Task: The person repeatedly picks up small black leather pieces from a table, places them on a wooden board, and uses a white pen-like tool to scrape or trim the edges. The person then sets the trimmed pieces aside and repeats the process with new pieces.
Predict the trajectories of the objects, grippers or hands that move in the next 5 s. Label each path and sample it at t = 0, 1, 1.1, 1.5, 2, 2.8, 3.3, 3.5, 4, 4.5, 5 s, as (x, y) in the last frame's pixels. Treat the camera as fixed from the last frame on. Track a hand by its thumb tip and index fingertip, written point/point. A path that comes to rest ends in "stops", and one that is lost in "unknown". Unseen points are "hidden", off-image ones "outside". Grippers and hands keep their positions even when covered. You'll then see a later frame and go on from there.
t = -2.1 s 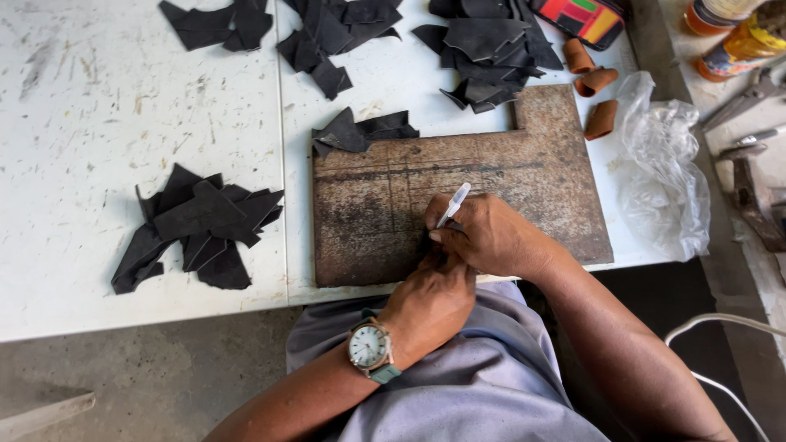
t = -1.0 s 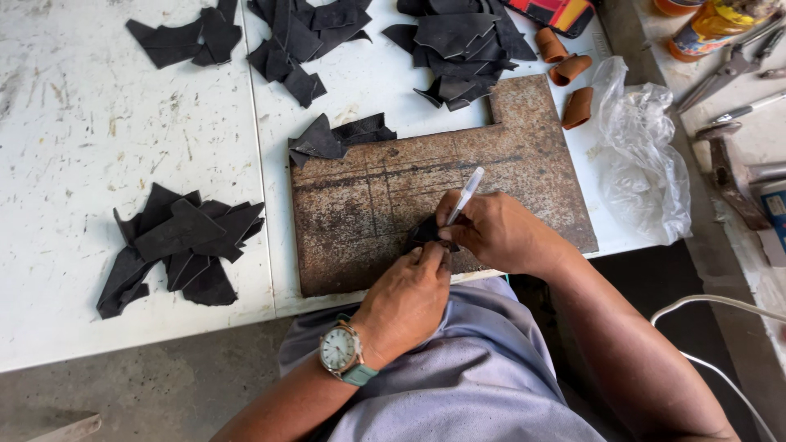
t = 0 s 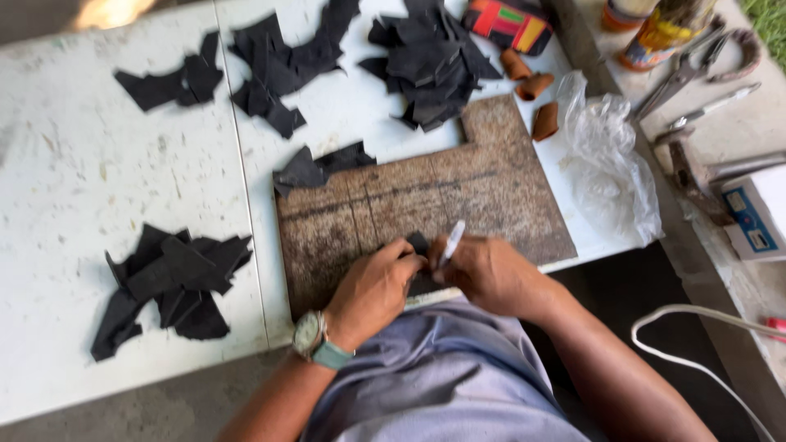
white pen: (451, 243) (440, 212) (420, 227) (456, 200) (479, 209) (511, 185) (500, 183) (497, 183) (496, 180) (512, 190) (513, 160)
brown template strip: (417, 260) (389, 249) (397, 254) (432, 224) (455, 237) (457, 217) (446, 216) (445, 216) (448, 214) (463, 225) (460, 198)
small black leather piece: (418, 244) (395, 243) (399, 246) (377, 270) (440, 256) (198, 240) hidden hidden hidden hidden hidden
triangular black leather piece: (150, 90) (150, 90) (150, 90) (150, 90) (150, 90) (150, 90) (150, 90) (150, 90) (150, 90) (155, 78) (273, 138)
left hand: (409, 274)/(424, 259) (384, 258)/(373, 252) (388, 260)/(380, 251) (399, 268)/(388, 251) (424, 266)/(427, 234) (190, 240)/(182, 221) (286, 201)/(265, 175) (303, 167)/(292, 157) (200, 68)/(166, 56) (214, 81)/(171, 63) (242, 101)/(227, 86)
right hand: (439, 277)/(439, 265) (436, 236)/(437, 235) (424, 258)/(432, 250) (455, 225)/(457, 221) (464, 238)/(462, 235) (477, 218)/(474, 217) (468, 214)/(464, 220) (466, 213)/(463, 218) (467, 210)/(467, 218) (483, 213)/(479, 216) (483, 194)/(479, 196)

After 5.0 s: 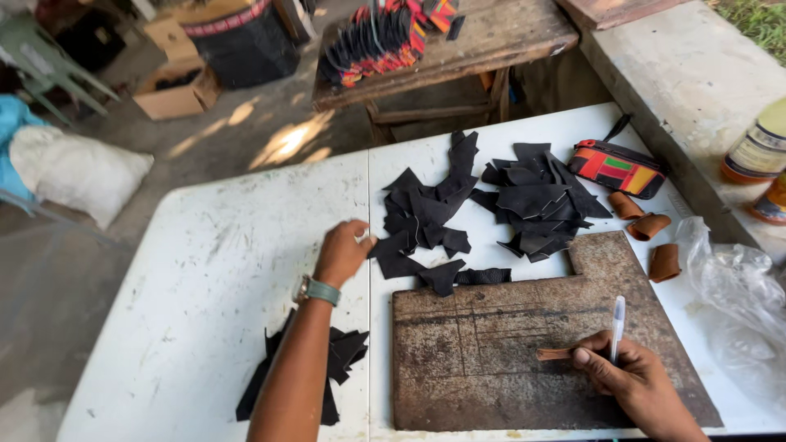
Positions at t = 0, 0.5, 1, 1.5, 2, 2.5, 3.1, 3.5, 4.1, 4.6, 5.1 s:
white pen: (617, 328) (612, 343) (601, 369) (574, 373) (643, 368) (583, 408) (581, 394) (580, 395) (581, 395) (581, 395) (620, 364)
brown template strip: (556, 355) (552, 365) (549, 396) (543, 399) (523, 404) (532, 401) (531, 400) (526, 400) (528, 403) (528, 402) (518, 403)
oblong black leather piece: hidden (382, 247) (515, 405) (516, 397) (525, 390) (529, 390) (532, 387) (516, 389) (531, 388) (530, 388) (501, 392)
left hand: (374, 238)/(365, 225) (384, 255)/(372, 243) (503, 400)/(505, 385) (512, 423)/(504, 373) (517, 412)/(514, 391) (522, 416)/(517, 397) (524, 413)/(519, 397) (488, 380)/(487, 367) (513, 400)/(511, 388) (516, 403)/(514, 385) outside/(527, 415)
right hand: (582, 356)/(578, 357) (577, 366)/(568, 367) (578, 400)/(576, 402) (569, 400)/(565, 398) (624, 371)/(592, 357) (553, 403)/(552, 379) (549, 404)/(552, 372) (549, 408)/(551, 371) (550, 406)/(551, 370) (550, 408)/(549, 370) (572, 364)/(551, 343)

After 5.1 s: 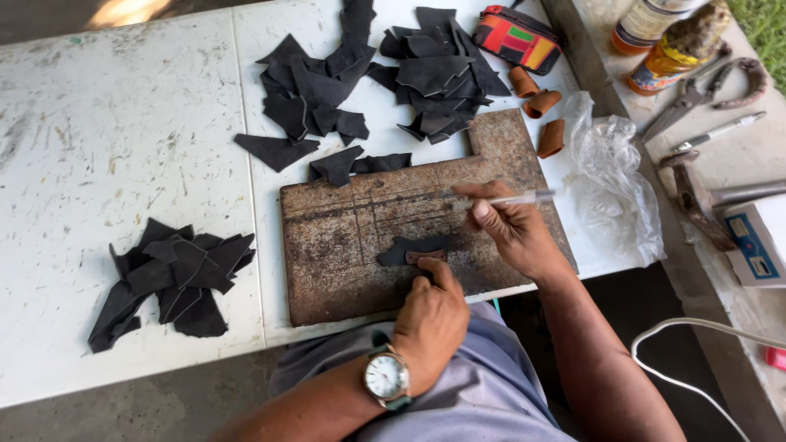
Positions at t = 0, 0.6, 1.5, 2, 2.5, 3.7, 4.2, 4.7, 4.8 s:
white pen: (516, 200) (419, 223) (457, 209) (435, 215) (459, 208) (526, 195) (467, 214) (445, 239) (445, 237)
brown template strip: (425, 257) (428, 255) (432, 254) (426, 254) (435, 254) (436, 250) (370, 231) (377, 235) (392, 238)
oblong black leather piece: (409, 249) (400, 251) (412, 247) (409, 249) (411, 247) (435, 237) (422, 246) (425, 260) (425, 262)
left hand: (446, 295)/(434, 266) (445, 314)/(441, 290) (439, 296)/(439, 269) (442, 298)/(440, 273) (441, 295)/(433, 284) (425, 265)/(420, 254) (368, 243)/(360, 231) (388, 247)/(388, 242) (404, 248)/(400, 241)
right hand: (472, 207)/(454, 191) (406, 250)/(412, 240) (441, 237)/(446, 229) (430, 242)/(436, 233) (442, 238)/(444, 231) (501, 219)/(495, 211) (473, 234)/(468, 219) (452, 274)/(452, 231) (455, 275)/(453, 232)

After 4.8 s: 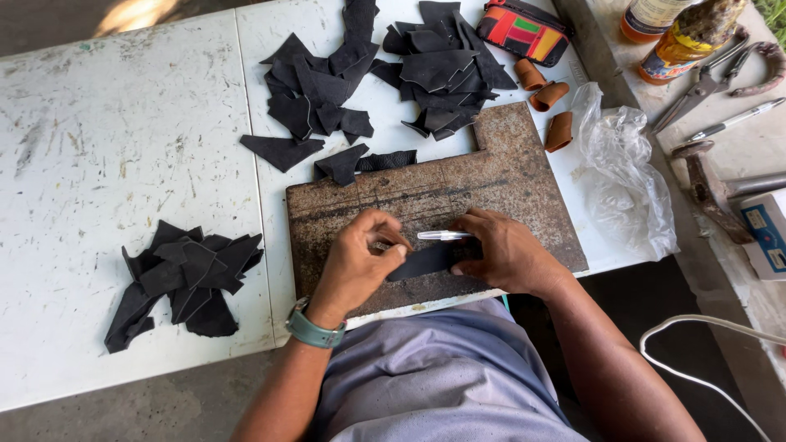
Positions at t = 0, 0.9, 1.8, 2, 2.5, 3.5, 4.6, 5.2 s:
white pen: (445, 235) (436, 243) (451, 216) (450, 217) (456, 213) (455, 213) (455, 214) (469, 214)
brown template strip: (392, 238) (412, 257) (416, 253) (417, 255) (421, 252) stops
left hand: (404, 248)/(400, 240) (408, 263)/(400, 240) (399, 260)/(403, 242) (399, 259)/(403, 242) (391, 240)/(404, 219) (404, 251)/(406, 232) (402, 255)/(402, 241) (404, 254)/(403, 242)
right hand: (456, 273)/(453, 230) (444, 274)/(434, 234) (441, 256)/(435, 244) (441, 258)/(435, 243) (443, 254)/(438, 241) (444, 253)/(437, 241) (447, 242)/(437, 241) (444, 253)/(440, 230)

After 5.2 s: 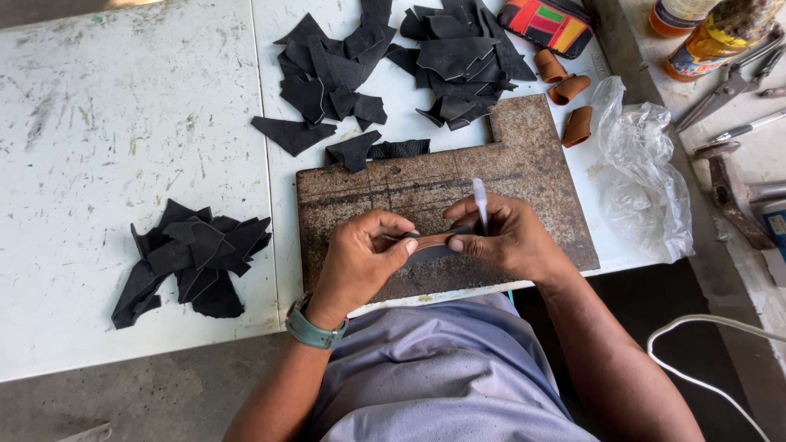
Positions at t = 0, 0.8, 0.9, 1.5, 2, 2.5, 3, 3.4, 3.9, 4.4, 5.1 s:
white pen: (481, 205) (491, 211) (492, 214) (482, 197) (485, 207) (454, 209) (443, 207) (472, 169) (415, 197) (402, 206) (415, 192)
oblong black leather piece: (432, 253) (435, 247) (435, 246) (436, 248) (433, 261) (426, 256) (432, 254) (423, 244) (400, 246) stops
left hand: (414, 244)/(413, 232) (426, 248)/(414, 202) (425, 248)/(415, 210) (415, 241)/(410, 228) (381, 218)/(414, 206) (414, 239)/(413, 233) (421, 243)/(420, 222) (440, 276)/(427, 253) (455, 290)/(442, 263) (456, 289)/(450, 278) (453, 282)/(439, 248)
right hand: (454, 245)/(451, 221) (460, 241)/(458, 211) (460, 240)/(459, 212) (464, 221)/(448, 211) (458, 241)/(450, 214) (444, 244)/(442, 233) (442, 240)/(458, 227) (458, 193)/(454, 184) (401, 231)/(403, 222) (395, 234)/(397, 223) (400, 226)/(402, 213)

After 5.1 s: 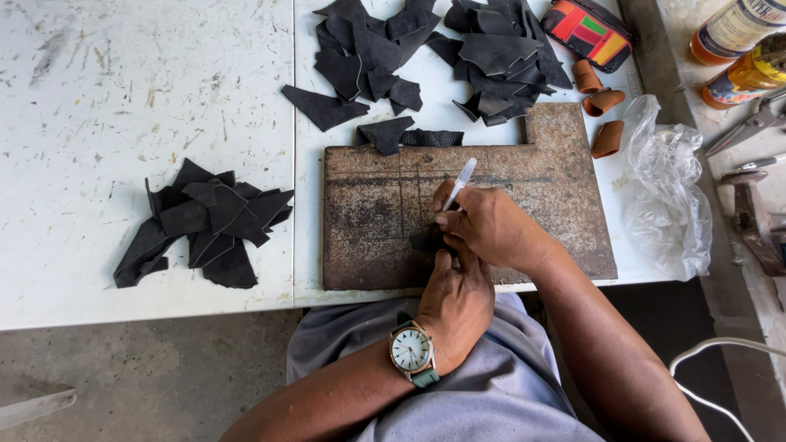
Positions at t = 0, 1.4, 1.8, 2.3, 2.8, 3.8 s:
white pen: (458, 187) (472, 194) (506, 192) (507, 196) (514, 205) (508, 221)
oblong black leather piece: (426, 239) (430, 244) (447, 245) (448, 245) (455, 243) (455, 249)
left hand: (476, 284)/(467, 248) (469, 288)/(464, 254) (465, 278)/(465, 241) (463, 286)/(463, 248) (455, 276)/(459, 249) (434, 228)/(461, 236)
right hand: (437, 219)/(440, 207) (449, 226)/(453, 214) (484, 224)/(486, 214) (484, 228)/(488, 216) (490, 232)/(493, 221) (483, 247)/(488, 232)

